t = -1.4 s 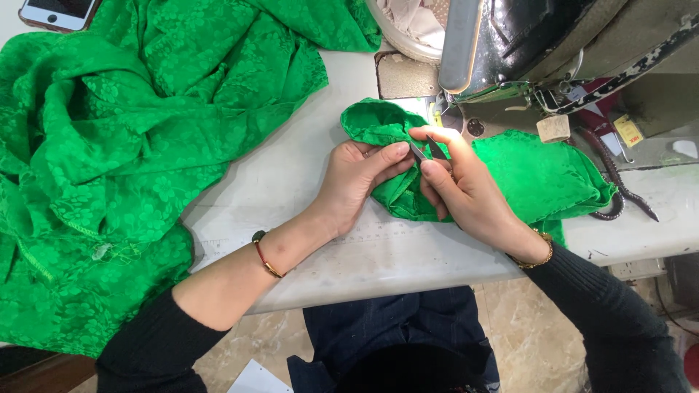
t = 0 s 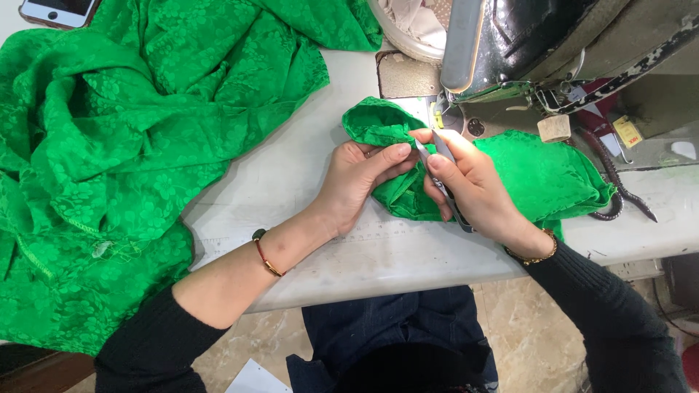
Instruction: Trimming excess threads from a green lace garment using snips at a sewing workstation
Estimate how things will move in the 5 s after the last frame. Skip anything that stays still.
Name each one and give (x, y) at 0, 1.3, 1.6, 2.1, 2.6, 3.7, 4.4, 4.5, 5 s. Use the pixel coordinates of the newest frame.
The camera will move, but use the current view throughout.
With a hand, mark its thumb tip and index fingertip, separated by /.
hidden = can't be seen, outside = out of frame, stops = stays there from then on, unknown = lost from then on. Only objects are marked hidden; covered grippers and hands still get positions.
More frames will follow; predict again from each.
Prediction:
small green lace garment piece: (500, 167) (502, 165) (500, 166) (505, 165) (528, 170) (500, 166) stops
metal thread snips: (444, 181) (448, 183) (443, 181) (455, 185) (480, 159) (441, 181) stops
left hand: (410, 148)/(413, 138) (416, 151)/(418, 141) (415, 154)/(415, 142) (419, 156)/(423, 139) (413, 151)/(417, 138) (408, 150)/(405, 145) stops
right hand: (436, 158)/(415, 138) (439, 156)/(415, 143) (437, 157)/(421, 136) (443, 153)/(418, 146) (445, 153)/(441, 134) (428, 167)/(416, 135) (427, 166)/(416, 135) (427, 166)/(416, 136) (432, 162)/(418, 142)

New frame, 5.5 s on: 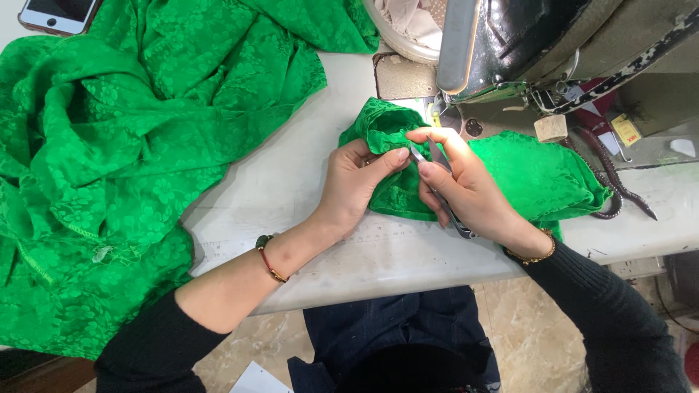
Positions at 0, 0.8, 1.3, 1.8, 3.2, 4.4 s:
metal thread snips: (439, 182) (443, 184) (442, 185) (455, 189) (436, 186) (448, 170)
left hand: (405, 154)/(400, 148) (412, 154)/(410, 147) (412, 156)/(409, 149) (420, 162)/(422, 151) (406, 155)/(402, 149) (409, 151)/(404, 148)
right hand: (426, 165)/(413, 139) (434, 159)/(414, 144) (431, 161)/(415, 142) (441, 159)/(412, 149) (425, 166)/(410, 137) (438, 150)/(420, 133)

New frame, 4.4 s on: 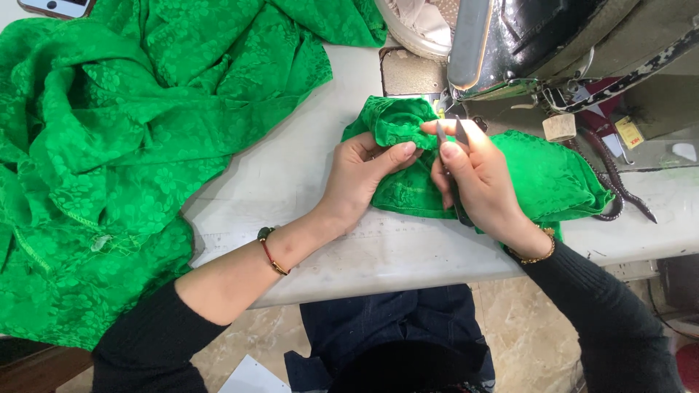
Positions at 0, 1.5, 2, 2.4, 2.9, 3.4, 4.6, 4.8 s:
metal thread snips: (454, 166) (443, 177) stops
right hand: (445, 145)/(427, 128) (433, 160)/(421, 131) (431, 161)/(420, 132) (431, 161)/(420, 131) (431, 161)/(421, 133) (436, 158)/(421, 134) (436, 157)/(422, 127) (431, 163)/(419, 125)

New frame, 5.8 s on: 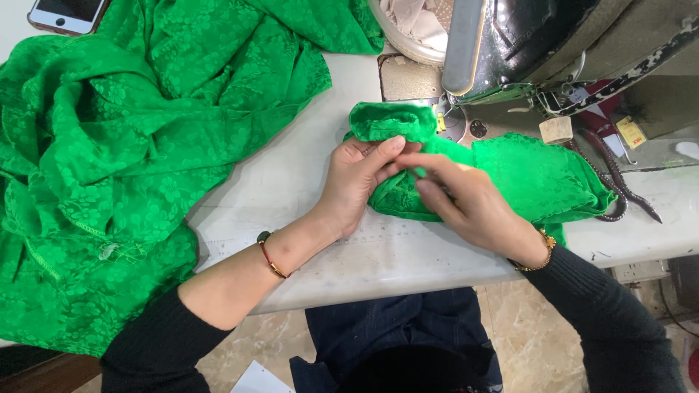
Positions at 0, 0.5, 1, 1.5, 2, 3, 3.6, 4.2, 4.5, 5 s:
small green lace garment piece: (498, 168) (498, 169) (501, 168) (501, 167) (501, 167) (530, 172) (532, 171) (521, 170) (505, 167) (504, 168)
metal thread snips: (423, 175) (417, 180) (439, 173) (445, 183) (441, 183) (440, 158) (441, 157) (462, 159) (445, 177) (444, 181)
right hand: (417, 182)/(398, 158) (410, 184)/(392, 167) (432, 169)/(415, 136) (438, 163)/(424, 129) (434, 167)/(420, 135) (424, 169)/(436, 143) (426, 163)/(437, 145) (456, 156)/(442, 127) (439, 170)/(426, 137) (435, 170)/(422, 137)

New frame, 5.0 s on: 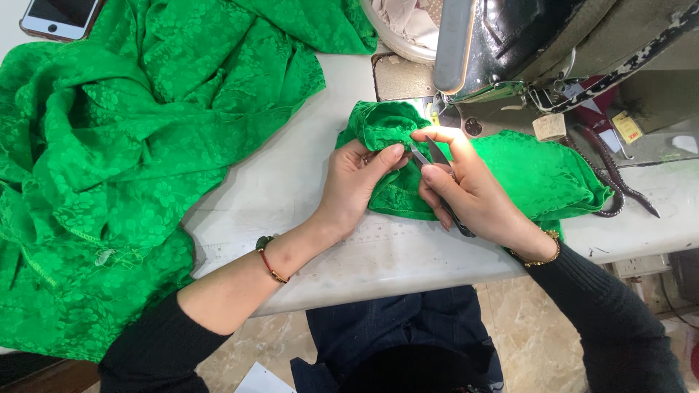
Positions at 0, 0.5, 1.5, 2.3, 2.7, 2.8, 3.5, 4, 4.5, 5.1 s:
small green lace garment piece: (498, 166) (499, 166) (498, 166) (499, 165) (502, 166) (504, 166) (520, 168) (520, 167) (526, 168) (518, 167)
metal thread snips: (439, 180) (439, 179) (438, 178) (441, 184) (446, 186) (450, 187) (459, 159) (465, 166) (473, 161) (463, 163)
left hand: (403, 148)/(402, 142) (404, 149)/(403, 143) (405, 152)/(403, 146) (411, 152)/(411, 142) (413, 157)/(417, 146) (413, 158)/(418, 147) (403, 148)/(405, 143) (409, 164)/(406, 164) (406, 155)/(406, 157) (408, 157)/(406, 154)
right hand: (430, 170)/(416, 137) (431, 168)/(417, 137) (432, 166)/(418, 138) (435, 164)/(419, 141) (439, 161)/(418, 146) (440, 160)/(416, 147) (471, 146)/(449, 136) (425, 165)/(436, 134) (443, 151)/(447, 160) (428, 156)/(431, 151)

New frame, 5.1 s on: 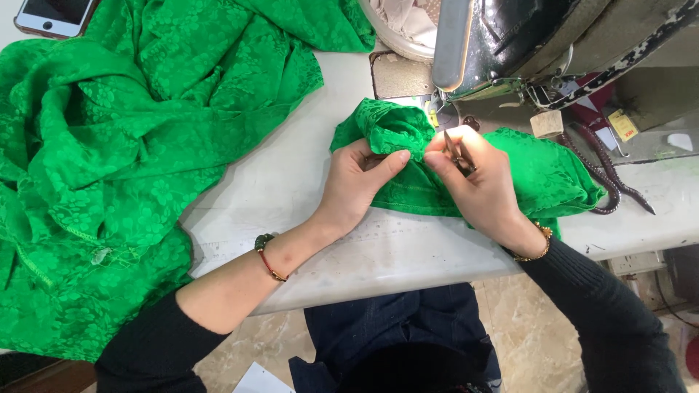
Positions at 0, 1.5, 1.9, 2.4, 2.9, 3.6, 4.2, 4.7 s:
metal thread snips: (462, 160) (442, 158) (462, 159) (443, 158) (458, 169) (472, 154) (466, 167) (466, 164)
right hand: (426, 154)/(430, 149) (422, 166)/(439, 149) (436, 157)/(443, 137) (422, 166)/(441, 150) (422, 173)/(438, 136) (442, 141)/(443, 161) (425, 156)/(428, 150) (438, 149)/(436, 161)

